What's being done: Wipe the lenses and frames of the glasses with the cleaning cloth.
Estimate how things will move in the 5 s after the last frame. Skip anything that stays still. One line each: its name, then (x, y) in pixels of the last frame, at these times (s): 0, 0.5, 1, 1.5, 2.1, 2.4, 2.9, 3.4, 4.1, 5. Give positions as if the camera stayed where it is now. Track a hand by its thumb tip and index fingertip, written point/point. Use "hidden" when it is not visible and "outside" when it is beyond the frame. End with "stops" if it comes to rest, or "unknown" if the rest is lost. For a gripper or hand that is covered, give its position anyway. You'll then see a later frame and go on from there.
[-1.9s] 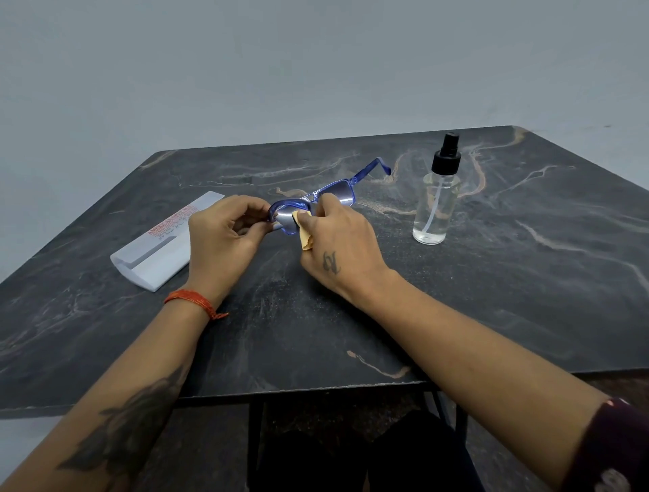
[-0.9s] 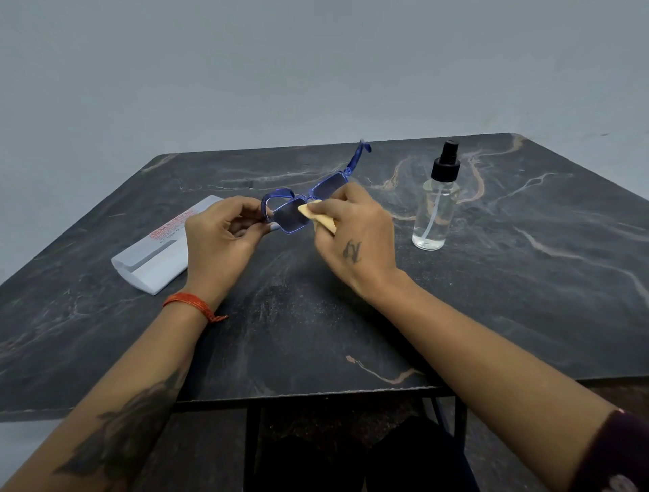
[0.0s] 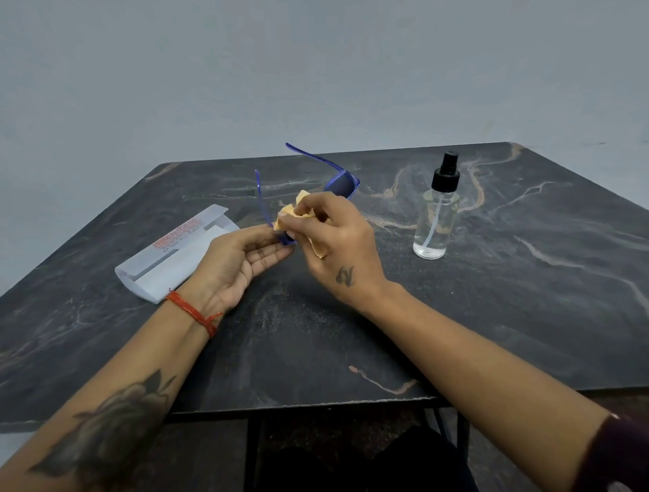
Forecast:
blue-framed sunglasses: (319, 203) (312, 204) (311, 210) (312, 210) (315, 215) (316, 218) (313, 215) (308, 216) (306, 213) (302, 214)
yellow cleaning cloth: (296, 213) (306, 220) (311, 223) (290, 231) (290, 241) (294, 237) (290, 234) (307, 227) (305, 229) (303, 219)
left hand: (275, 232)/(288, 229) (283, 235)/(288, 229) (283, 236)/(293, 233) (288, 236)/(294, 245) (286, 245)/(294, 252) (285, 250)/(295, 251) (287, 245)/(294, 246) (286, 247)/(297, 246) (283, 248)/(290, 244) (281, 247)/(289, 240)
right hand: (298, 224)/(288, 213) (308, 225)/(299, 215) (309, 229)/(304, 225) (300, 248)/(293, 248) (298, 246)/(289, 237) (314, 252)/(298, 249) (310, 249)/(290, 238) (325, 238)/(305, 226) (327, 239)/(305, 234) (323, 232)/(300, 214)

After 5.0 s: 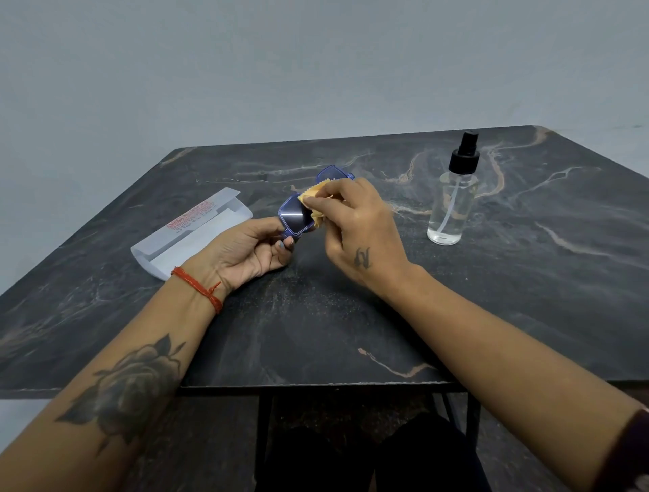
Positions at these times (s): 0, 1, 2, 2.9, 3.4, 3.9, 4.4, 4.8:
yellow cleaning cloth: (314, 201) (318, 191) (318, 198) (300, 199) (299, 215) (322, 196) (299, 202) (313, 207)
right hand: (335, 215)/(311, 196) (338, 217)/(310, 195) (342, 216)/(315, 208) (329, 224)/(291, 206) (326, 230)/(296, 226) (342, 210)/(320, 201) (327, 226)/(290, 208) (337, 218)/(313, 214)

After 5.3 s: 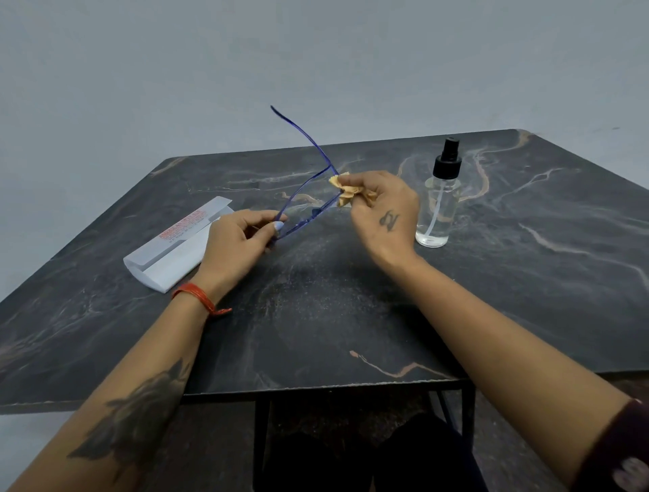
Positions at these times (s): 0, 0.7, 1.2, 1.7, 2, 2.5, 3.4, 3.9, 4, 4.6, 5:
blue-framed sunglasses: (313, 213) (296, 212) (296, 216) (300, 206) (291, 209) (290, 211) (290, 209) (291, 210) (291, 210) (287, 212) (285, 210)
yellow cleaning cloth: (346, 190) (346, 201) (316, 218) (321, 200) (313, 201) (310, 208) (310, 209) (307, 203) (309, 205) (305, 209) (313, 216)
left hand: (276, 223)/(284, 209) (261, 202)/(261, 190) (255, 197)/(254, 191) (237, 197)/(255, 190) (290, 221)/(287, 201) (290, 218)/(287, 203) (291, 217)/(285, 204) (291, 218)/(286, 203) (292, 217)/(288, 201) (289, 216)/(286, 202) (284, 215)/(282, 202)
right hand: (358, 198)/(338, 177) (348, 203)/(339, 193) (312, 239)/(309, 214) (327, 209)/(323, 206) (319, 215)/(312, 209) (318, 226)/(309, 217) (316, 225)/(315, 221) (317, 228)/(302, 212) (319, 226)/(306, 214) (309, 233)/(297, 207) (323, 229)/(311, 211)

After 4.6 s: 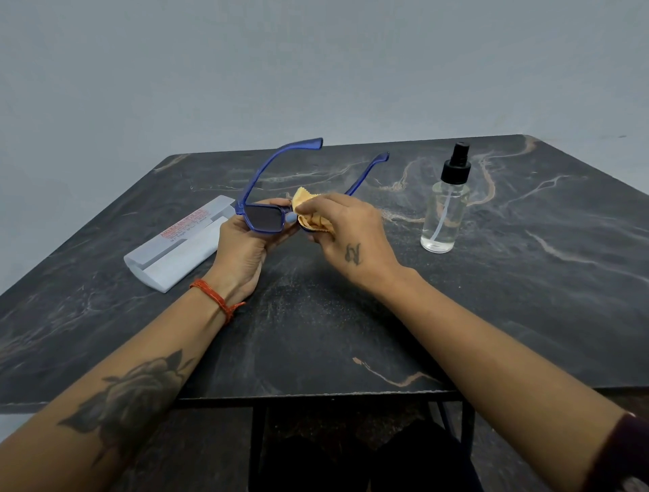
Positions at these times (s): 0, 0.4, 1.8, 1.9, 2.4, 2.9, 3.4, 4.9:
right hand: (312, 235)/(301, 208) (328, 231)/(315, 212) (322, 227)/(293, 210) (324, 227)/(297, 213) (317, 233)/(293, 199) (324, 219)/(307, 205) (323, 230)/(307, 220) (319, 230)/(301, 220)

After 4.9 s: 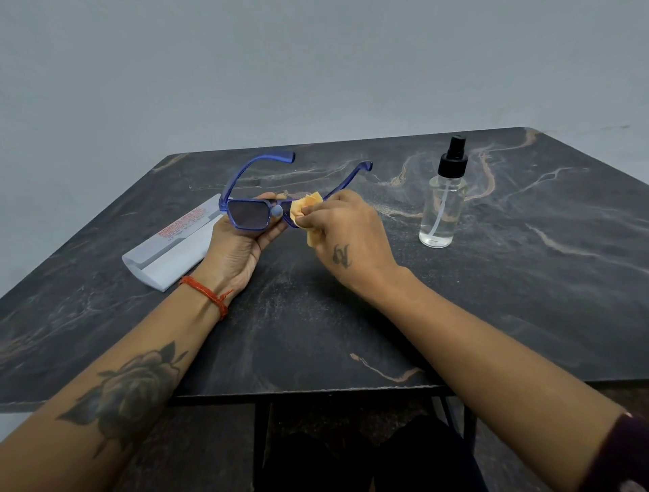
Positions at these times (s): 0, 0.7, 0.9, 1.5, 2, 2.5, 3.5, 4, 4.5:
yellow cleaning cloth: (307, 210) (301, 206) (308, 208) (295, 209) (296, 212) (295, 210) (307, 213) (299, 214) (294, 206)
right hand: (316, 227)/(298, 217) (316, 234)/(290, 217) (326, 230)/(303, 219) (314, 232)/(287, 210) (317, 229)/(293, 214) (318, 232)/(295, 214) (324, 229)/(313, 213) (322, 240)/(300, 228) (312, 235)/(293, 220)

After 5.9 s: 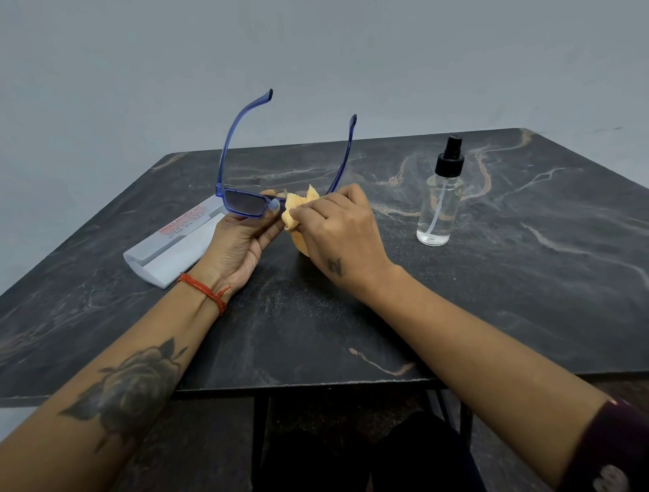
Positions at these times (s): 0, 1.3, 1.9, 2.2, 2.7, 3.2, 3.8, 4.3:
blue-framed sunglasses: (276, 203) (277, 203) (276, 202) (277, 202) (275, 202) (270, 199) (270, 198) (284, 192)
yellow cleaning cloth: (298, 217) (293, 218) (293, 217) (295, 218) (293, 218) (297, 216) (303, 216) (326, 216)
left hand: (275, 205)/(279, 195) (279, 206)/(279, 196) (277, 206)/(277, 194) (278, 207)/(279, 195) (276, 206)/(274, 194) (271, 203)/(271, 190) (268, 201)/(273, 193) (282, 207)/(279, 209)
right hand: (309, 221)/(304, 222) (299, 218)/(303, 214) (299, 223)/(297, 212) (302, 220)/(309, 223) (299, 224)/(291, 212) (308, 212)/(310, 218) (315, 207)/(310, 206) (340, 178)/(330, 171)

